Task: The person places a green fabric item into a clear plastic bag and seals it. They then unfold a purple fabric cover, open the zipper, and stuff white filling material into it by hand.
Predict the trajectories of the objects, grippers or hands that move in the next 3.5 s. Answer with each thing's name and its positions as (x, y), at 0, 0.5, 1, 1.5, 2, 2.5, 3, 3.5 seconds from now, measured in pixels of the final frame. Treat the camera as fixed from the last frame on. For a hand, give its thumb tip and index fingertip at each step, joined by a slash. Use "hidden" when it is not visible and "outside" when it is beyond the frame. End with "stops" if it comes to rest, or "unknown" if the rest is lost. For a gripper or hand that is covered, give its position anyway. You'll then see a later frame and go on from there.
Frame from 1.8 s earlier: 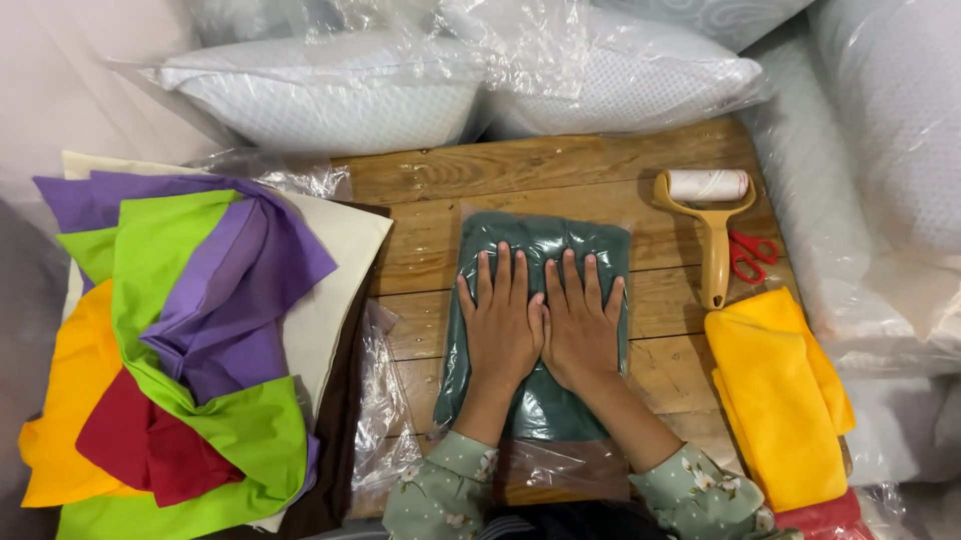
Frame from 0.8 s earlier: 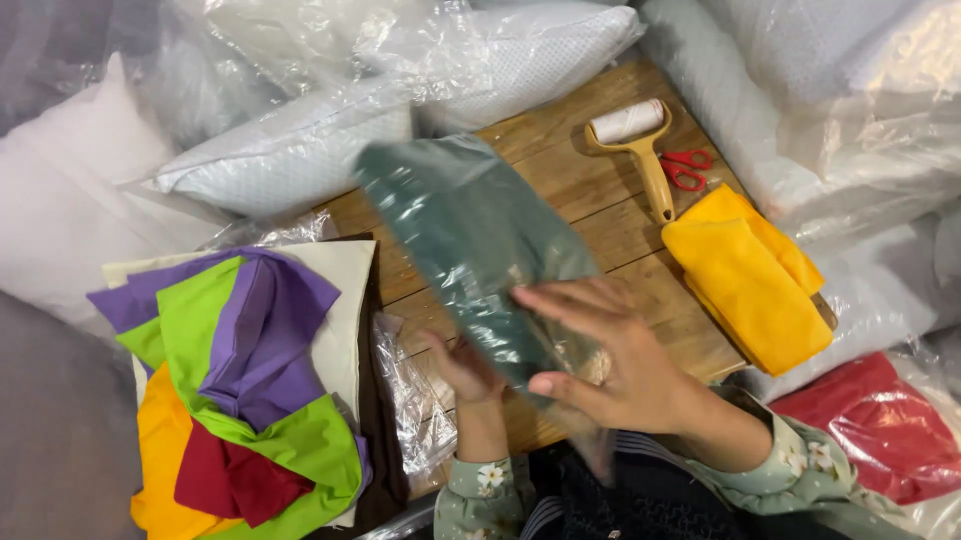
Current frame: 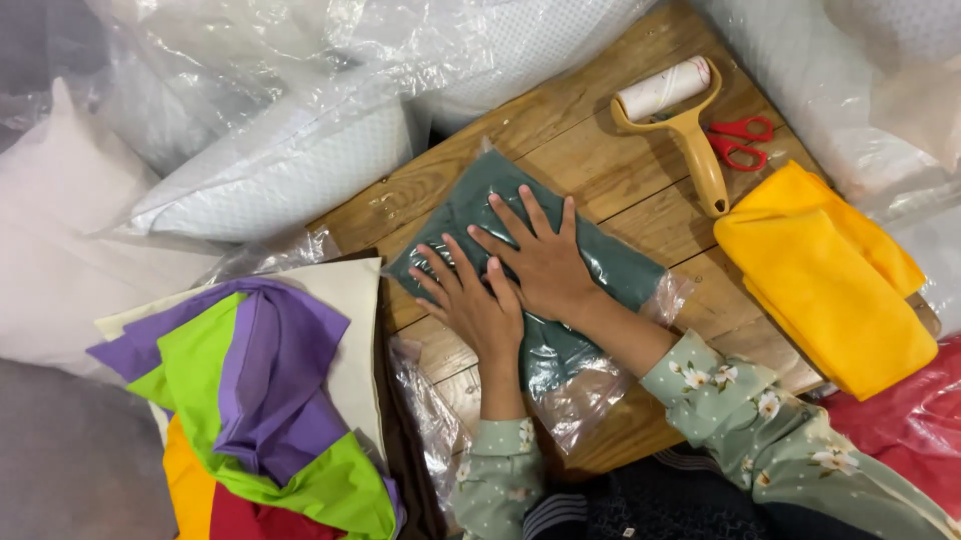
green fabric in clear plastic bag: (533, 285) (523, 284) (532, 279) (597, 327) (942, 327) outside outside hidden
left hand: (495, 262)/(447, 239) (495, 256)/(451, 235) (495, 264)/(472, 236) (500, 277)/(509, 234) (518, 273)/(520, 247) (511, 272)/(503, 243) (487, 277)/(489, 251) (401, 296)/(403, 284)
right hand: (489, 273)/(471, 230) (478, 271)/(469, 226) (527, 241)/(568, 184) (632, 347)/(614, 294) outside outside outside (512, 306)/(501, 285)

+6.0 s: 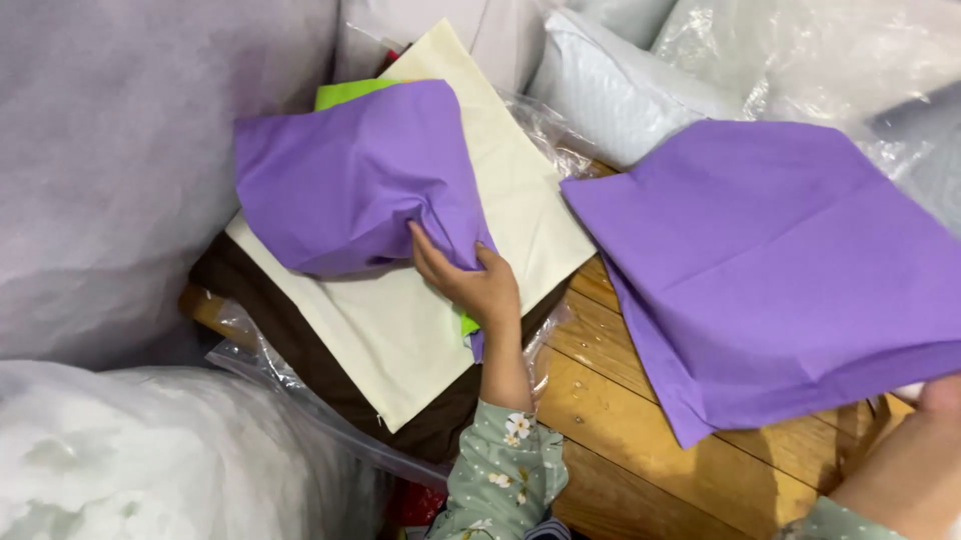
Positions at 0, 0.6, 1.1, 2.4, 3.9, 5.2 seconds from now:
purple zippered cushion cover: (781, 270) (731, 285) (750, 295) (788, 321) (795, 322) (802, 311)
bunch of purple, lime, orange and red covers: (368, 180) (439, 186) stops
left hand: (483, 248)/(413, 229) (521, 235)/(448, 261) (715, 372)/(717, 368) (715, 391)/(728, 354) (712, 396)/(708, 382) (647, 357)/(631, 328)
right hand: (950, 351)/outside (637, 391)/(655, 365) (717, 391)/(714, 388) (703, 394)/(714, 383) (726, 383)/(725, 387) (839, 400)/(836, 395)

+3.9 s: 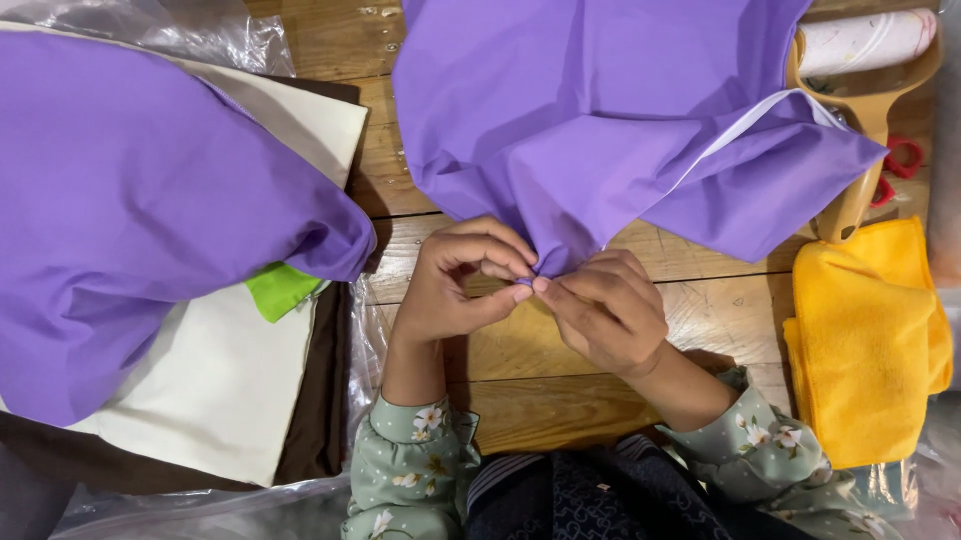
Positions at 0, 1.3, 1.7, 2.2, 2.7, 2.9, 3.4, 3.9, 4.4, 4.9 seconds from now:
purple zippered cushion cover: (616, 120) (631, 83) (635, 117) (627, 125) stops
left hand: (539, 297)/(531, 278) (406, 327)/(382, 287) (545, 279)/(548, 268) (563, 285)/(552, 257) (569, 279)/(555, 274) (551, 283)/(545, 273) (559, 294)/(537, 275) (547, 289)/(534, 268) (561, 286)/(560, 271) (557, 297)/(558, 288)
right hand: (545, 275)/(541, 286) (727, 193)/(715, 195) (585, 251)/(580, 263) (586, 256)/(581, 267) (553, 307)/(552, 316) (568, 305)/(581, 298) (568, 279)/(574, 238) (619, 262)/(602, 260) (559, 285)/(569, 275) (566, 293)/(573, 297)

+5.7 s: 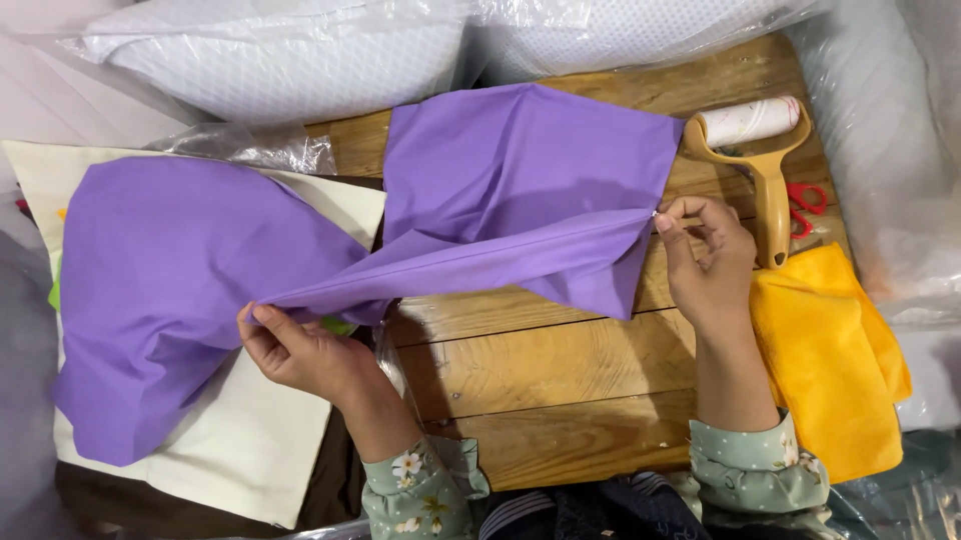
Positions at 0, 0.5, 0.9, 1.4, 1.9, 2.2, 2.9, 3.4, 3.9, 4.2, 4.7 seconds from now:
purple zippered cushion cover: (526, 195) (519, 199) (512, 199) (524, 196) (523, 206) (524, 229) (547, 283) (564, 312) (572, 319) (542, 324) (549, 348)
left hand: (261, 307)/(260, 310) (581, 304)/(565, 283) (552, 290)/(556, 283) (369, 291)/(365, 281) (295, 300)/(302, 291) (357, 263)/(361, 256) (411, 394)/(404, 399) (418, 446)/(413, 453) (433, 430)/(443, 429) (380, 409)/(396, 397) (449, 470)/(425, 427)
right hand: (663, 217)/(667, 225) (567, 300)/(570, 299) (554, 305)/(567, 290) (723, 231)/(734, 236) (724, 239)/(738, 239) (576, 334)/(568, 304) (650, 442)/(655, 435) (624, 461)/(627, 443) (709, 398)/(695, 399) (697, 389)/(703, 381) (588, 432)/(604, 389)

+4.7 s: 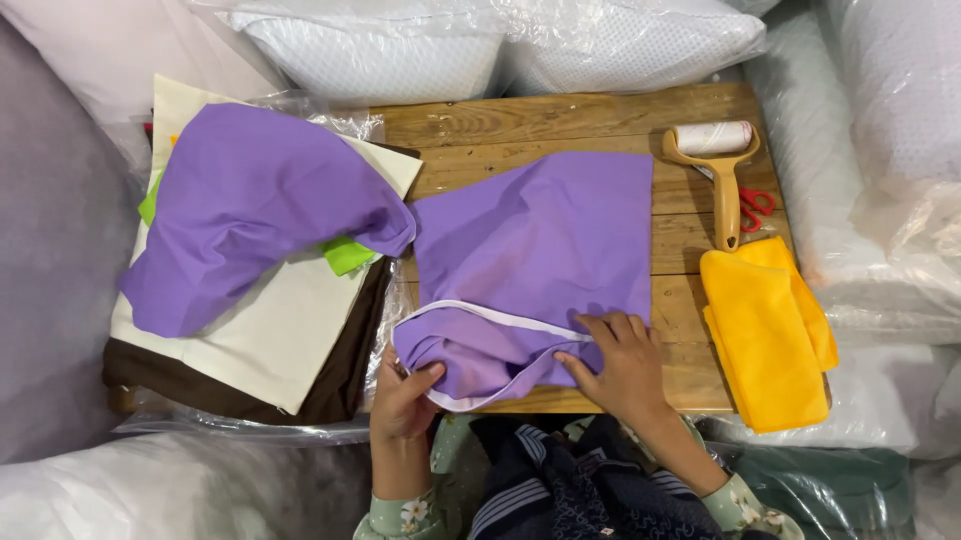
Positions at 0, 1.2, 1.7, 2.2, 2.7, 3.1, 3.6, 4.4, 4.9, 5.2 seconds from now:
purple zippered cushion cover: (533, 278) (547, 382) (556, 352) (552, 337) (561, 304) (567, 306) (549, 307) (549, 312) (524, 293) (520, 298)
left hand: (439, 364)/(424, 331) (431, 380)/(404, 322) (391, 393)/(398, 339) (482, 376)/(414, 297) (386, 350)/(397, 299) (457, 347)/(433, 294) (363, 326)/(396, 289) (390, 318)/(362, 290) (426, 298)/(400, 266) (427, 290)/(413, 251)
right hand: (559, 356)/(575, 321) (689, 393)/(662, 369) (700, 370)/(670, 329) (690, 312)/(674, 298) (776, 285)/(726, 244) (722, 335)/(742, 226) (719, 287)/(714, 226) (719, 292)/(715, 254) (603, 336)/(579, 326) (545, 306)/(518, 295)

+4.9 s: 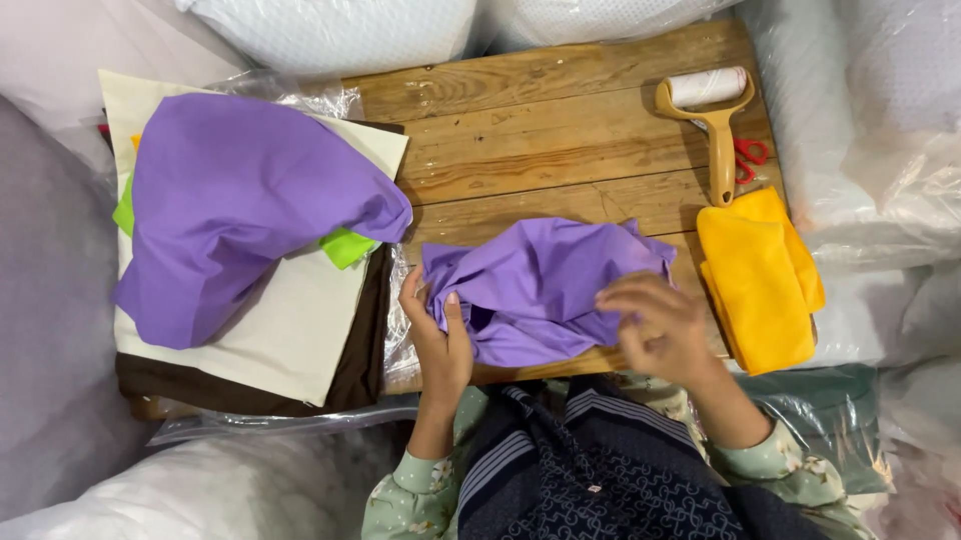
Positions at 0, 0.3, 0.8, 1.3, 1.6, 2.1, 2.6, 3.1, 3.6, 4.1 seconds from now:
purple zippered cushion cover: (544, 288) (538, 291) (549, 276) (565, 281) (560, 283) (548, 271) (545, 283) (424, 350) stops
plastic bag of white filling: (210, 495) (210, 495) (210, 495) (210, 495) (210, 495) (210, 495) (210, 495) (210, 495) (210, 495) outside
left hand: (445, 296)/(414, 267) (447, 290)/(426, 252) (530, 294)/(526, 283) (520, 331)/(489, 255) (517, 280)/(480, 272) (507, 312)/(478, 243) (490, 331)/(471, 312) (413, 349)/(364, 328) (400, 335)/(370, 320) (382, 358)/(352, 336)
right hand: (616, 315)/(594, 309) (557, 288)/(529, 279) (578, 320)/(538, 257) (608, 327)/(584, 266) (606, 302)/(583, 273) (602, 302)/(573, 238) (582, 311)/(559, 277) (362, 524)/(308, 528) outside outside

